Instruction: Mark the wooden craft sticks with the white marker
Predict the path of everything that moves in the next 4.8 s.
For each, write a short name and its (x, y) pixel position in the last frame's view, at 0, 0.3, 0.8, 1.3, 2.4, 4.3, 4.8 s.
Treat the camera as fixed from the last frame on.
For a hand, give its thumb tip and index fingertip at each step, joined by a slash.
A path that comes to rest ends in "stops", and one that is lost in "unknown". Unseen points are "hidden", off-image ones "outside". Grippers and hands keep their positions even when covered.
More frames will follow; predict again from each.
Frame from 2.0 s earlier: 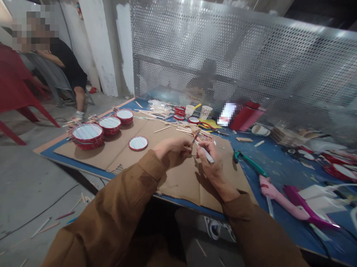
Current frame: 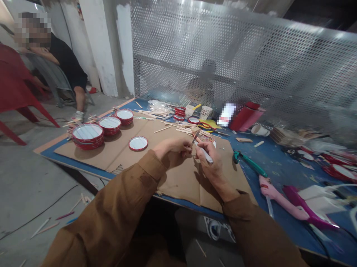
white marker: (205, 154) (206, 155) (205, 155) (205, 155) (207, 154) (215, 148) (214, 147)
right hand: (196, 147)/(197, 148) (197, 147)/(197, 149) (196, 147)/(197, 149) (195, 147)/(196, 149) (198, 147)/(198, 148) (207, 136)/(201, 144) (202, 138)/(201, 146)

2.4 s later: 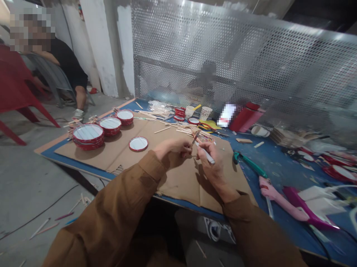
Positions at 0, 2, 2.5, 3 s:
white marker: (207, 155) (215, 149) (214, 148) hidden
right hand: (198, 148)/(198, 149) (207, 137)/(201, 144) (202, 138)/(200, 146) unknown

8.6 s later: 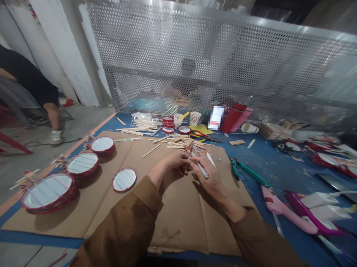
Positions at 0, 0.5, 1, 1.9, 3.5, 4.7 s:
white marker: (202, 170) (202, 171) (208, 168) (210, 167) (207, 169) (207, 169)
right hand: (192, 163)/(188, 161) (192, 164)/(186, 164) (198, 160)/(194, 159) (200, 159)/(200, 160) (198, 162)/(196, 164) (197, 163)/(196, 163)

